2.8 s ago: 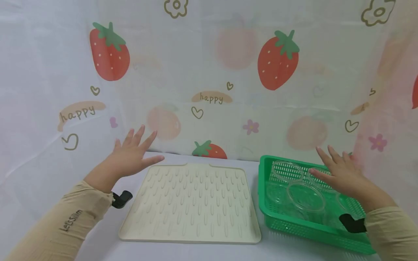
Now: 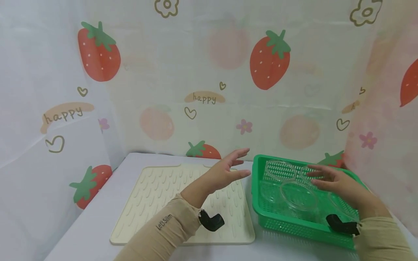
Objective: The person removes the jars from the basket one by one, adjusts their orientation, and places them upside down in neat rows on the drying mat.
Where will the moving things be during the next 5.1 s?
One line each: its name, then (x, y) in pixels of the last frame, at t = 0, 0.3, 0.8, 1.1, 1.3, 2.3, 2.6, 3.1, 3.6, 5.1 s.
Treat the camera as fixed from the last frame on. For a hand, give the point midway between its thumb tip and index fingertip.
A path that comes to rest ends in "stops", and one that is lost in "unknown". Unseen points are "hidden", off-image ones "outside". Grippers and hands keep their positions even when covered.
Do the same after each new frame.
clear plastic jar: (298, 203) (298, 203) (295, 203) (292, 203) (291, 202) (278, 200) (277, 199) (277, 198) (277, 197) (281, 160)
left hand: (244, 158) (249, 164) (254, 169) (252, 170) (250, 170) (245, 170) (245, 170) (244, 170) (244, 170) (227, 162)
right hand: (301, 170) (299, 173) (295, 183) (293, 186) (291, 187) (277, 188) (275, 189) (274, 186) (273, 184) (282, 152)

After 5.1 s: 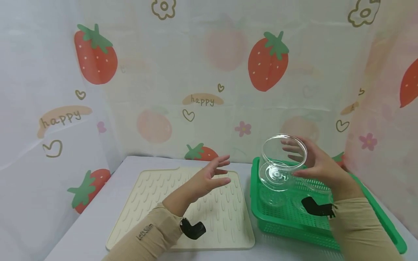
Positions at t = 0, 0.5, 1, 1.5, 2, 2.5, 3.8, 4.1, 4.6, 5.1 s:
clear plastic jar: (280, 162) (256, 153) (222, 158) (208, 161) (201, 163) (196, 162) (193, 177) (194, 182) (194, 186) (188, 183)
left hand: (226, 165) (210, 167) (196, 166) (188, 164) (184, 164) (177, 160) (186, 172) (189, 176) (193, 180) (184, 174)
right hand: (282, 154) (264, 145) (235, 151) (223, 154) (219, 157) (217, 158) (197, 172) (195, 178) (194, 184) (191, 180)

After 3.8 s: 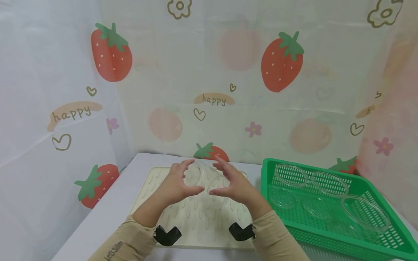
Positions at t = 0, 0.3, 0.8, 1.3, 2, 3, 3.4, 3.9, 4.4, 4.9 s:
clear plastic jar: (206, 176) (207, 180) (207, 185) (201, 181) (187, 170) (173, 171) stops
left hand: (198, 170) (200, 174) (204, 178) (196, 172) (171, 161) (167, 164) (168, 164) (167, 163) (168, 160) (176, 154)
right hand: (209, 171) (206, 177) (204, 183) (202, 178) (191, 160) (177, 161) (177, 162) (182, 155) (193, 145) (203, 132)

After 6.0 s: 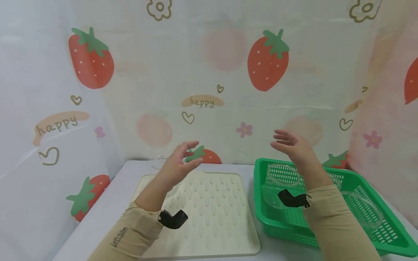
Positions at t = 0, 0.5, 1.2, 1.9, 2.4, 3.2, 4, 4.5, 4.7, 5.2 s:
left hand: (199, 150) (207, 152) (228, 162) (234, 168) (232, 169) (232, 171) (232, 173) (229, 172) stops
right hand: (265, 136) (275, 144) (280, 155) (280, 162) (277, 163) (277, 173) (274, 168) stops

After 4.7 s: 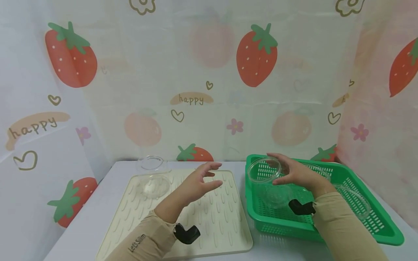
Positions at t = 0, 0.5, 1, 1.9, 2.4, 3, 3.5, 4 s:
clear plastic jar: (269, 181) (269, 179) (271, 170) (261, 156) (239, 156) (209, 162) (199, 168) (194, 166)
left hand: (218, 171) (216, 170) (216, 170) (209, 167) (194, 165) (185, 174) (179, 173) (175, 171)
right hand: (263, 165) (264, 164) (269, 155) (262, 143) (242, 143) (219, 153) (211, 155) (212, 156)

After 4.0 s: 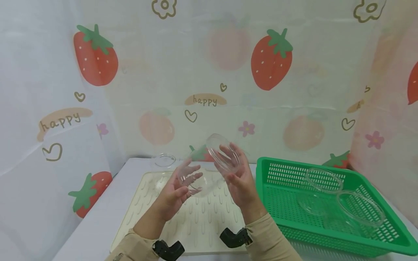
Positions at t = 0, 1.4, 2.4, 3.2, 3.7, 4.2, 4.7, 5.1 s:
clear plastic jar: (208, 165) (194, 172) (191, 188) (195, 185) (200, 174) stops
left hand: (190, 169) (174, 164) (189, 179) (183, 171) (177, 169) stops
right hand: (227, 155) (216, 160) (194, 185) (196, 179) (198, 166) (202, 159) (205, 161) (204, 164)

